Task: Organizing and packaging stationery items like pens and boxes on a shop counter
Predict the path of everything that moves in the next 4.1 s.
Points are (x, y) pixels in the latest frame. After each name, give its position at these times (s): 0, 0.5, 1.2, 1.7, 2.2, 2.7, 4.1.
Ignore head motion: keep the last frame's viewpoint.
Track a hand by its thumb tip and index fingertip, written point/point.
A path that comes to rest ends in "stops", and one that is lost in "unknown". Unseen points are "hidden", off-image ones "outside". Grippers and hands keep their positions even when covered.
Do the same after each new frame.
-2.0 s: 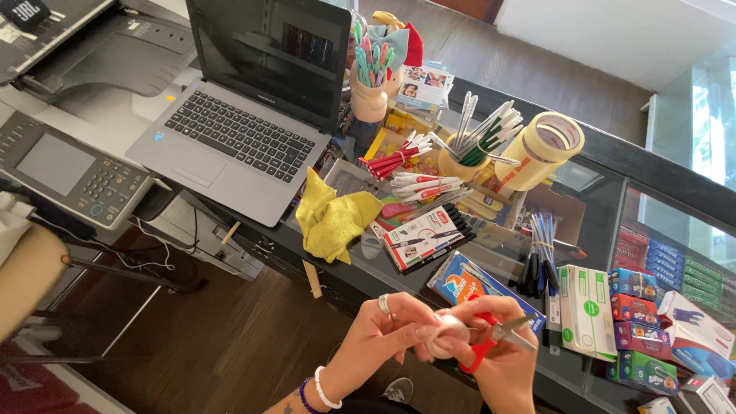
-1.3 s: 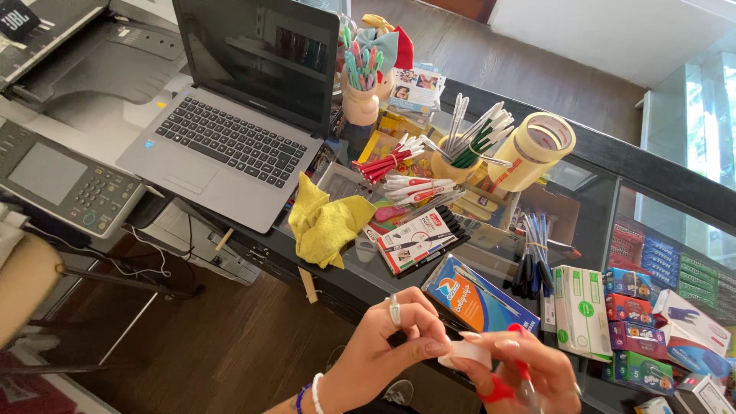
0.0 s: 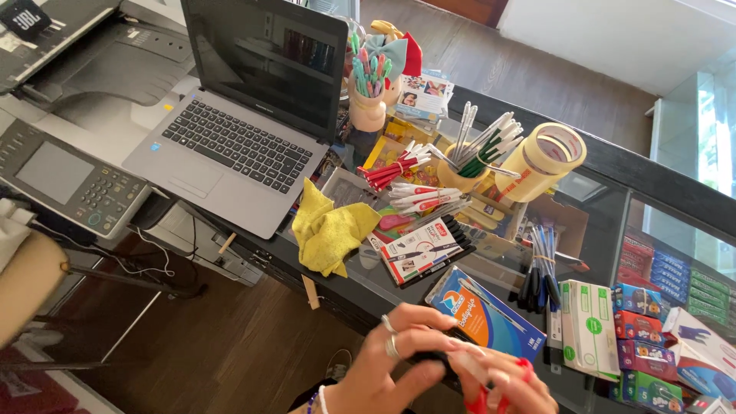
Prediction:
small white tape roll: (469, 363) (363, 294) (365, 283) stops
red-handled scissors: (501, 393) (488, 331) (503, 347) (510, 379) (604, 358) (537, 323) (576, 354)
blue and orange pen box: (485, 316) (472, 313) (467, 297) (479, 317) (488, 333) (505, 309) (486, 297)
bunch of clear pens with blue caps: hidden hidden (459, 282) (479, 265) (507, 280) (502, 301) (504, 289)
left hand: (435, 365)/(455, 346) (363, 290)/(369, 273) (488, 349)/(448, 253) (480, 303)/(471, 254) (495, 314)/(503, 253) (498, 340)/(520, 262) (486, 323)/(475, 319)
right hand: (475, 389)/(477, 368) (461, 351)/(496, 300) (472, 342)/(508, 320) (464, 361)/(513, 340) (538, 337)/(617, 320) (507, 334)/(536, 305) (602, 412)/(607, 343)

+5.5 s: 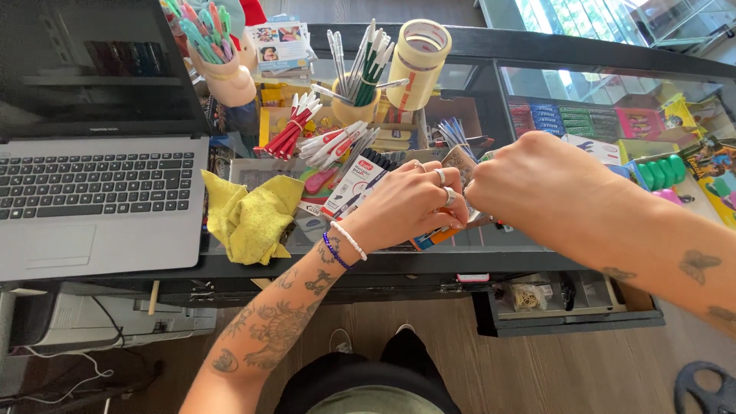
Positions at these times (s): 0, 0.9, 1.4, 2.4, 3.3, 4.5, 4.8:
red-handled scissors: hidden (498, 221) (484, 220) (482, 221) (475, 218) (487, 215) (511, 192)
blue and orange pen box: (451, 205) (455, 195) (451, 196) (439, 194) stops
bunch of clear pens with blue caps: hidden (458, 183) (453, 183) (445, 184) (440, 180) (444, 171) (454, 174)
left hand: (463, 218)/(458, 227) (446, 220)/(455, 215) (446, 220)/(459, 218) (429, 222)/(415, 200) (423, 194)/(414, 197) (447, 209)/(444, 195) (453, 201)/(445, 204)
right hand: (544, 200)/(531, 222) (450, 247)/(492, 185) (438, 236)/(488, 182) (450, 235)/(488, 193) (444, 228)/(481, 192) (448, 217)/(494, 185) (552, 208)/(532, 168)

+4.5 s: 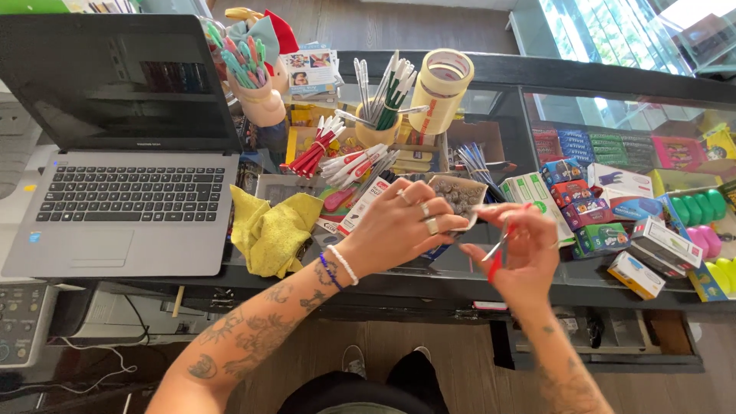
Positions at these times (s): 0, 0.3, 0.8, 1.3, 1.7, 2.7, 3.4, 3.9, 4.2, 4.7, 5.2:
red-handled scissors: (500, 247) (528, 223) (492, 222) (491, 221) (491, 220) (465, 267) (467, 255) (460, 258) (450, 262) (454, 258) (459, 257)
left hand: (459, 238)/(457, 224) (466, 230)/(459, 233) (458, 232)/(448, 236) (459, 232)/(451, 239) (461, 231)/(453, 238) (450, 227)/(444, 223) (442, 224)/(436, 226) (445, 217)/(424, 217) (448, 215)/(423, 212) (429, 213)/(426, 210) (435, 218)/(419, 213)
right hand: (460, 246)/(508, 217) (572, 242)/(550, 200) (533, 194)/(521, 210) (530, 191)/(522, 210) (522, 193)/(517, 211) (448, 244)/(469, 244) (453, 235)/(472, 233) (449, 234)/(465, 237) (450, 233)/(455, 240) (449, 232)/(461, 236) (450, 233)/(462, 234)

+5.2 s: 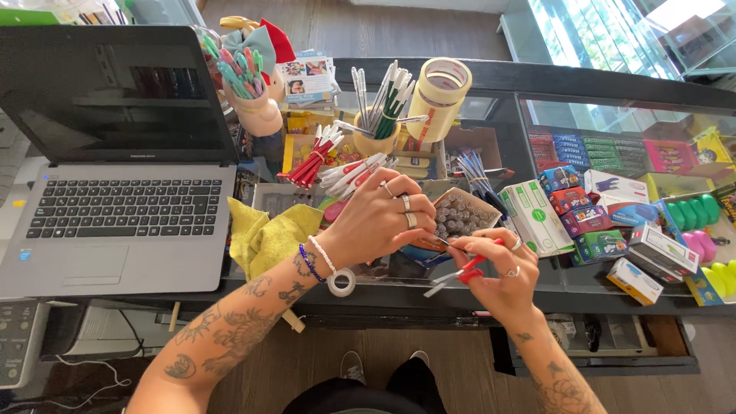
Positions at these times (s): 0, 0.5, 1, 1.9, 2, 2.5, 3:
red-handled scissors: (462, 271) (497, 280) (490, 273) (512, 244) (555, 242) (526, 326) (561, 378)
bunch of clear pens with blue caps: (459, 217) (462, 217) (466, 218) (448, 222) (448, 225) stops
left hand: (439, 234)/(422, 228) (467, 244)/(458, 245) (470, 250)/(447, 243) (465, 246)/(449, 252) (461, 247)/(450, 252) (438, 246)/(445, 230) (462, 249)/(459, 260)
right hand: (453, 246)/(465, 248) (462, 259)/(490, 253) (472, 250)/(489, 246) (477, 252)/(496, 217) (503, 259)/(521, 195) (521, 338)/(516, 298) (564, 394)/(570, 377)

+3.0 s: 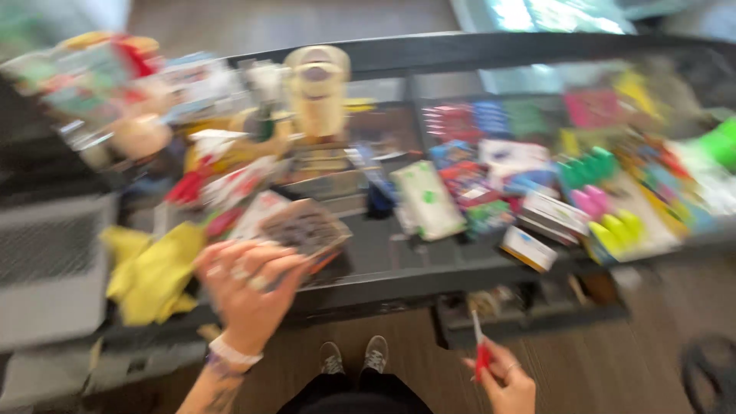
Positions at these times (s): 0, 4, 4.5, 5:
small white tape roll: hidden (240, 253) (178, 399) hidden
blue and orange pen box: (306, 237) hidden hidden (302, 290)
bunch of clear pens with blue caps: (304, 232) hidden hidden (305, 292)
left hand: (306, 254)/(302, 267) (264, 263)/(248, 228) (171, 403)/(187, 381) (213, 381)/(204, 356)

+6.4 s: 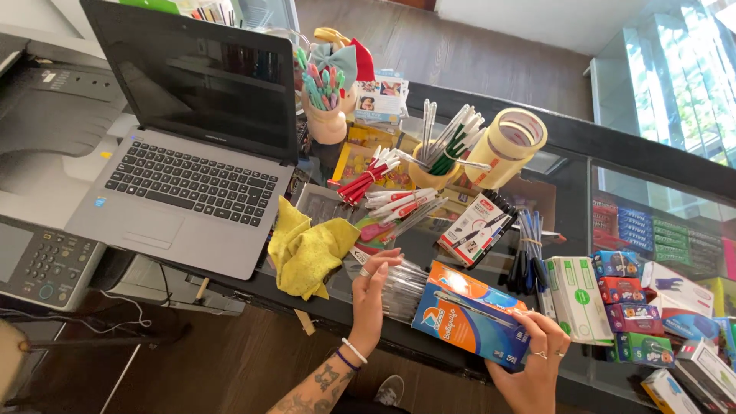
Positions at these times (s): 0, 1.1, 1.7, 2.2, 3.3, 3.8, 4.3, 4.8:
blue and orange pen box: (474, 315) (492, 329) (580, 366) (583, 401) (573, 397) outside outside (598, 322)
bunch of clear pens with blue caps: (397, 287) (419, 289) (429, 283) (438, 277) (426, 284) (428, 287) (426, 280) (434, 264)
left hand: (384, 265)/(402, 265) (424, 315)/(447, 267) (409, 295)/(422, 268) (421, 301)/(430, 265) (429, 312)/(451, 275) (424, 310)/(446, 279) (425, 302)/(444, 270) (438, 286)/(449, 246)
right hand: (487, 349)/(518, 313) (513, 363)/(540, 325) (577, 397)/(638, 392) outside (539, 392)/(537, 368) unknown

